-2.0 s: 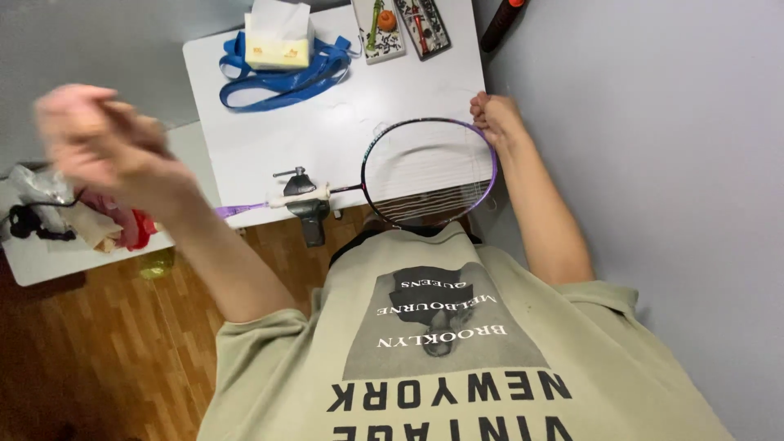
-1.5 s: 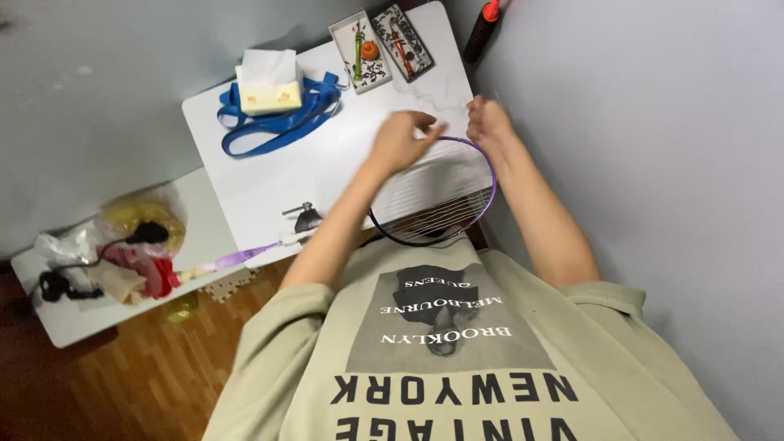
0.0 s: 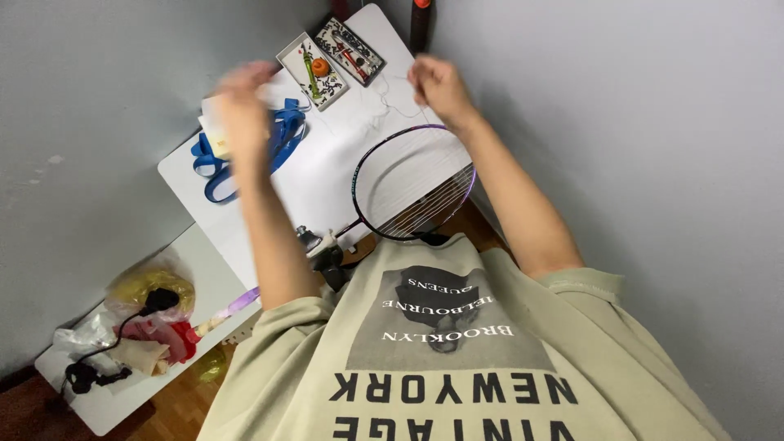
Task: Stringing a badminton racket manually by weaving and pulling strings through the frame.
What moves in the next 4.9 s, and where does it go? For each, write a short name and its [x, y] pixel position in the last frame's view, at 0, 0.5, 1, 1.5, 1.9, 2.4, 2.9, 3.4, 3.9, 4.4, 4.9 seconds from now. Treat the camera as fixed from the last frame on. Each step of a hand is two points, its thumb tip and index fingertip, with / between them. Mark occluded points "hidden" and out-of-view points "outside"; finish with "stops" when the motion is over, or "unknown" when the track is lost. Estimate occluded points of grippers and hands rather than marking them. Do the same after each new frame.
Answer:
thin white racket string: [394, 100] [394, 97] [398, 93] [391, 96] [410, 83] [388, 89] [397, 85] [404, 96] [388, 96] [376, 102] [375, 98]
left hand: [256, 86]/[266, 75] [342, 73]/[355, 65] [336, 159]/[313, 134] [295, 29]/[309, 41] [392, 82]/[389, 70] [274, 22]/[274, 14] [436, 109]/[432, 104] [407, 91]/[414, 102] [361, 99]/[352, 73] [362, 108]/[350, 72] [373, 158]/[382, 142]
right hand: [414, 72]/[410, 83] [429, 103]/[429, 95] [468, 6]/[461, 19] [425, 72]/[427, 53] [452, 26]/[444, 38] [421, 114]/[418, 115] outside/[473, 4] [410, 104]/[415, 118] [377, 117]/[383, 89] [369, 112]/[370, 111] [400, 53]/[403, 51]

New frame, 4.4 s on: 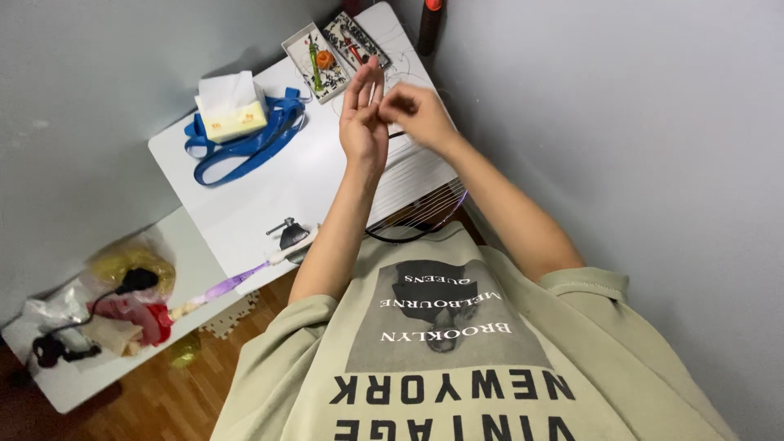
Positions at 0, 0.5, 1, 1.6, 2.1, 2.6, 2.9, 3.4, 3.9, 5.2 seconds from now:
purple and black badminton racket: [412, 185] [412, 185] [402, 193] [401, 191] [400, 190] [396, 188] [393, 186] [385, 164] stops
thin white racket string: [390, 98] [389, 94] [389, 101] [397, 102] [397, 102] [391, 102] [385, 102] [385, 118] [394, 102] [398, 104]
left hand: [375, 103]/[366, 65] [381, 155]/[391, 139] [405, 136]/[407, 130] [410, 124]/[408, 127] [408, 144]/[406, 142] [413, 138]/[409, 139] [409, 139]/[404, 141] [408, 178]/[403, 179] [448, 220]/[449, 216] [448, 200]/[443, 176]
right hand: [382, 108]/[383, 107] [420, 51]/[423, 49] [420, 120]/[421, 115] [418, 123]/[420, 120] [421, 120]/[422, 118] [415, 124]/[418, 122] [414, 133]/[408, 126] [416, 171]/[418, 168] [438, 172]/[440, 168] [438, 175]/[440, 168]

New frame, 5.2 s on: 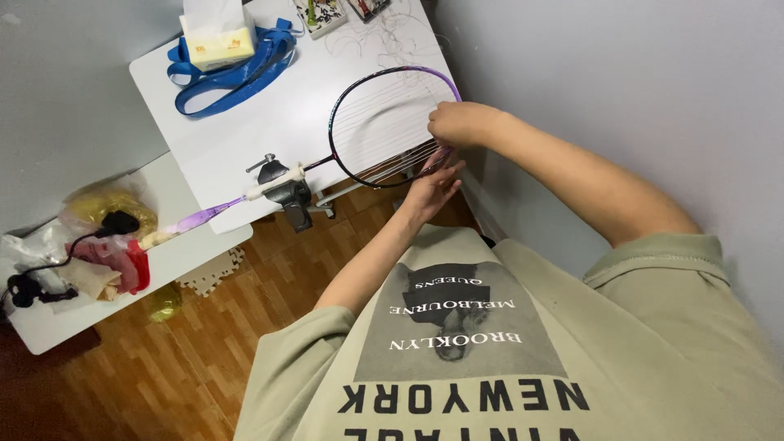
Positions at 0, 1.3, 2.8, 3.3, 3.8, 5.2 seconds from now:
thin white racket string: [407, 61] [410, 55] [410, 53] [409, 56] [409, 48] [423, 54]
left hand: [452, 172]/[448, 146] [446, 169]/[443, 145] [445, 169]/[442, 143] [447, 167]/[445, 143] [428, 150]/[433, 146] [426, 147]/[433, 143]

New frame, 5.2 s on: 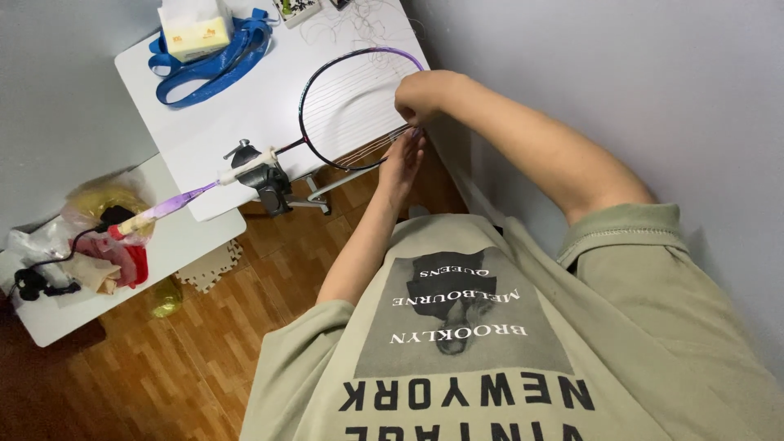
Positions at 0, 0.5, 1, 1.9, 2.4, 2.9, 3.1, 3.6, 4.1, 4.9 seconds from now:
purple and black badminton racket: [361, 109] [361, 109] [361, 109] [361, 109] [361, 109] [361, 109] [361, 109] [395, 130] [399, 146] [362, 137]
left hand: [405, 134]/[413, 130] [401, 133]/[409, 128] [403, 133]/[410, 129] [400, 132]/[407, 128] [398, 132]/[405, 128] [396, 135]/[405, 130] [374, 147]/[386, 142] [290, 185]/[309, 168] [289, 184]/[310, 164] [351, 195]/[383, 181]
right hand: [419, 119]/[416, 119] [414, 120]/[409, 120] [414, 122]/[412, 121] [413, 123]/[409, 121] [412, 124]/[408, 123] [412, 117]/[407, 116] [407, 104]/[407, 99] [437, 78]/[438, 74] [454, 108]/[456, 107] [438, 145]/[436, 139]

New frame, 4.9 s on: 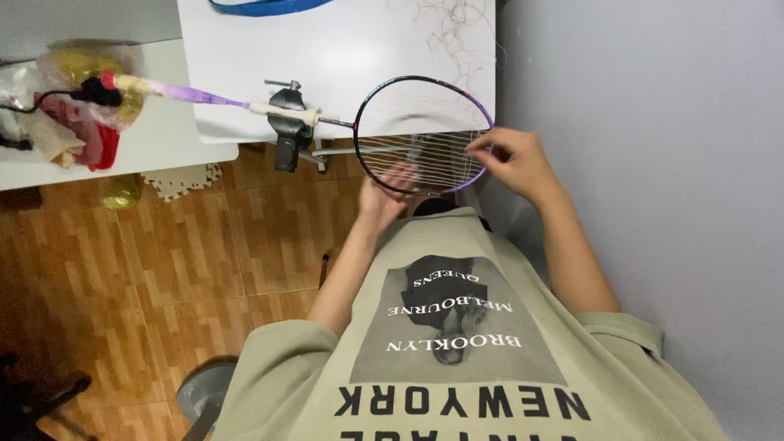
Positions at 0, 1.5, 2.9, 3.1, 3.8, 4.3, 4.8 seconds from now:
thin white racket string: [458, 49] [479, 88] [483, 88] [483, 90] [480, 91] stops
left hand: [366, 163]/[401, 161] [437, 192]/[448, 160] [444, 192]/[456, 165] [445, 192]/[456, 164] [445, 186]/[457, 169] stops
right hand: [478, 149]/[477, 143] [466, 162]/[464, 154] stops

